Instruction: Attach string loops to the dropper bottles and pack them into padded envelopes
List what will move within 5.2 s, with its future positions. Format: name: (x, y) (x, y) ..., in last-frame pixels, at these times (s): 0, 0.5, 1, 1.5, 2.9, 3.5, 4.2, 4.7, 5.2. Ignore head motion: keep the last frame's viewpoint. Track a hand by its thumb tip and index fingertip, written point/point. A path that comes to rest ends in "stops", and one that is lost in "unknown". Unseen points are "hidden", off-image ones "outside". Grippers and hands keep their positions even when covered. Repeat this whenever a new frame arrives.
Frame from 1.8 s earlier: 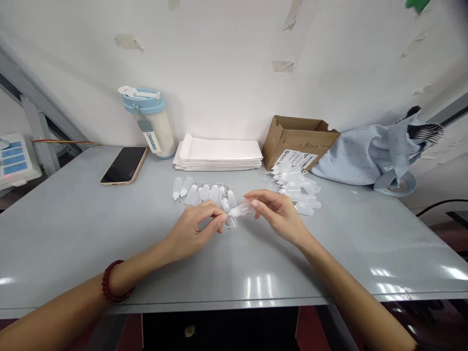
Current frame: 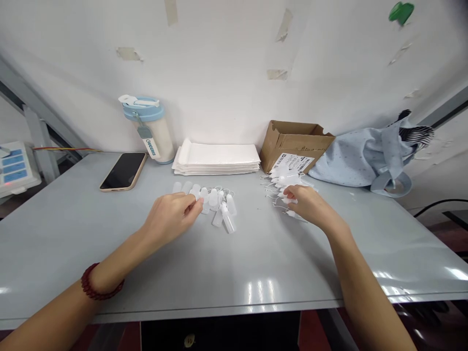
translucent dropper bottle with string loop: (293, 202) (268, 203) (247, 221) (245, 225) (247, 220) (246, 221) (247, 222) (245, 223) (244, 227)
left hand: (200, 201)/(183, 215) (208, 210)/(198, 225) (228, 234)/(226, 226) (219, 221)/(215, 229) (220, 215)/(225, 216) (223, 216)/(225, 217) (224, 217)/(224, 218) (224, 218)/(222, 219) (221, 219)/(220, 224)
right hand: (294, 203)/(284, 198) (265, 204)/(260, 199) (244, 224)/(235, 216) (241, 226)/(231, 219) (245, 223)/(235, 216) (244, 224)/(234, 217) (244, 225)/(234, 218) (243, 225)/(233, 219) (241, 226)/(231, 222)

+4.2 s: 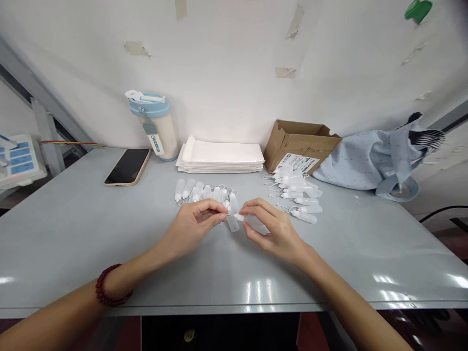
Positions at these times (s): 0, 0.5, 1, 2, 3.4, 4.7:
translucent dropper bottle with string loop: (250, 221) (249, 223) (248, 226) (249, 224) (244, 217) (251, 208)
left hand: (227, 216)/(228, 216) (227, 216)/(225, 218) (224, 218)/(223, 222) (230, 220)/(229, 220) (226, 219)/(224, 229) (228, 215)/(230, 217)
right hand: (247, 224)/(237, 217) (247, 225)/(236, 218) (244, 225)/(234, 221) (248, 222)/(236, 219) (245, 218)/(243, 217) (251, 210)/(250, 206)

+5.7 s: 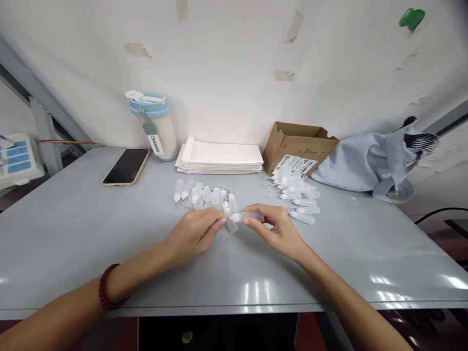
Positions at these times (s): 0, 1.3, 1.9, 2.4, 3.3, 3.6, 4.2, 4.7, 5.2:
translucent dropper bottle with string loop: (248, 216) (246, 218) (248, 215) (246, 218) (229, 198) (226, 200) stops
translucent dropper bottle with string loop: (303, 217) (303, 217) (303, 217) (303, 217) hidden hidden (301, 217) (285, 207) (260, 227)
left hand: (221, 221)/(224, 227) (220, 223)/(224, 231) (223, 219)/(225, 222) (224, 222)/(224, 232) (211, 209)/(208, 219) (213, 213)/(202, 224) (214, 214)/(199, 228) (216, 214)/(198, 230) (222, 221)/(225, 211)
right hand: (243, 218)/(239, 217) (240, 220)/(237, 219) (242, 220)/(239, 215) (241, 221)/(236, 217) (263, 201)/(260, 196) (281, 203)/(278, 199) (304, 218)/(302, 217) (283, 211)/(280, 207) (256, 233)/(251, 228)

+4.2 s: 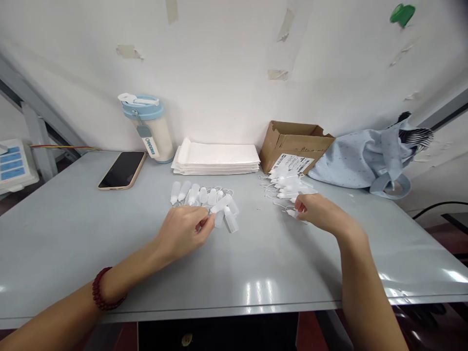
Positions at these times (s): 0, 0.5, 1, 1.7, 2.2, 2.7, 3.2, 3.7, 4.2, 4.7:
translucent dropper bottle with string loop: (299, 215) (282, 206) (257, 228) (250, 235) (250, 227) stops
left hand: (211, 215)/(196, 230) (212, 215)/(195, 232) (219, 223)/(222, 212) (218, 215)/(220, 222) (222, 221)/(225, 229) (222, 219)/(223, 230) (223, 220)/(224, 230) (224, 222)/(223, 234) (225, 225)/(225, 235) (226, 224)/(227, 234)
right hand: (302, 216)/(300, 215) (280, 211)/(278, 206) (253, 233)/(248, 229) (249, 238)/(239, 235) (244, 228)/(234, 227) (244, 227)/(235, 226) (243, 228)/(235, 226) (244, 227)/(234, 225) (247, 226)/(236, 225) (248, 226)/(238, 226)

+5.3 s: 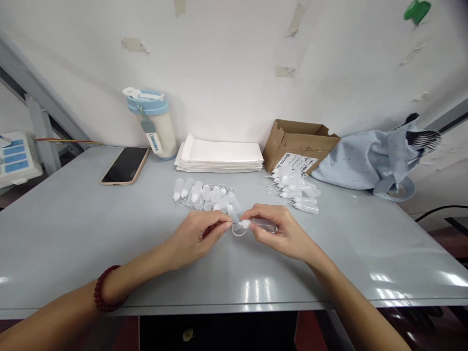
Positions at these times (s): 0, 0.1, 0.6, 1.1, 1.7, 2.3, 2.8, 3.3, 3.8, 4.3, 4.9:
translucent dropper bottle with string loop: (257, 225) (257, 225) (255, 228) (255, 226) (249, 218) (247, 221) (250, 217) (249, 219) (248, 222) (247, 220) (250, 217)
left hand: (228, 223)/(230, 233) (228, 224)/(228, 235) (228, 227)/(228, 238) (230, 229)/(232, 232) (224, 223)/(228, 229) (224, 225)/(229, 231) (226, 227)/(231, 223) (224, 222)/(228, 227) (224, 227)/(230, 231) (223, 225)/(230, 228) (225, 222)/(229, 222)
right hand: (252, 228)/(240, 226) (252, 228)/(240, 226) (249, 230)/(238, 229) (247, 228)/(238, 225) (248, 220)/(241, 218) (244, 224)/(238, 220) (246, 221)/(240, 215) (246, 222)/(241, 218) (245, 226)/(239, 220) (244, 225)/(238, 219) (246, 222)/(241, 215)

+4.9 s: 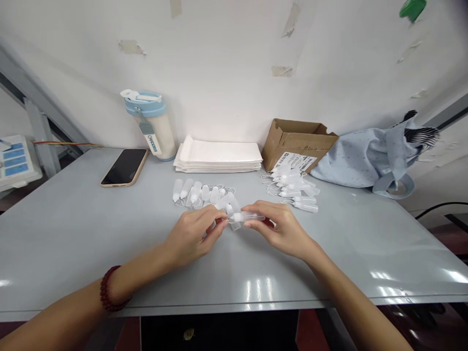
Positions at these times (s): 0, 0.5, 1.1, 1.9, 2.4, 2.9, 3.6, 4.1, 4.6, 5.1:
translucent dropper bottle with string loop: (249, 216) (245, 221) (246, 216) (222, 190) (209, 186) hidden hidden hidden hidden hidden
translucent dropper bottle with string loop: hidden hidden hidden hidden (302, 188) (299, 189) (254, 203) (251, 206) (252, 204) (250, 209)
translucent dropper bottle with string loop: (307, 207) (307, 207) (307, 207) (307, 207) (307, 207) (304, 214) (313, 230) stops
left hand: (224, 222)/(228, 222) (220, 226)/(225, 231) (220, 224)/(225, 218) (203, 199)/(202, 207) (198, 192)/(188, 204) (197, 189)/(186, 205) (228, 227)/(229, 215) (225, 221)/(224, 232) (221, 207)/(214, 225) (224, 212)/(219, 227)
right hand: (245, 222)/(240, 215) (241, 225)/(235, 220) (241, 222)/(235, 216) (255, 204)/(251, 199) (304, 190)/(298, 185) (296, 189)/(292, 186) (258, 200)/(254, 197) (256, 201)/(252, 201) (252, 203)/(253, 205) (254, 200)/(255, 215)

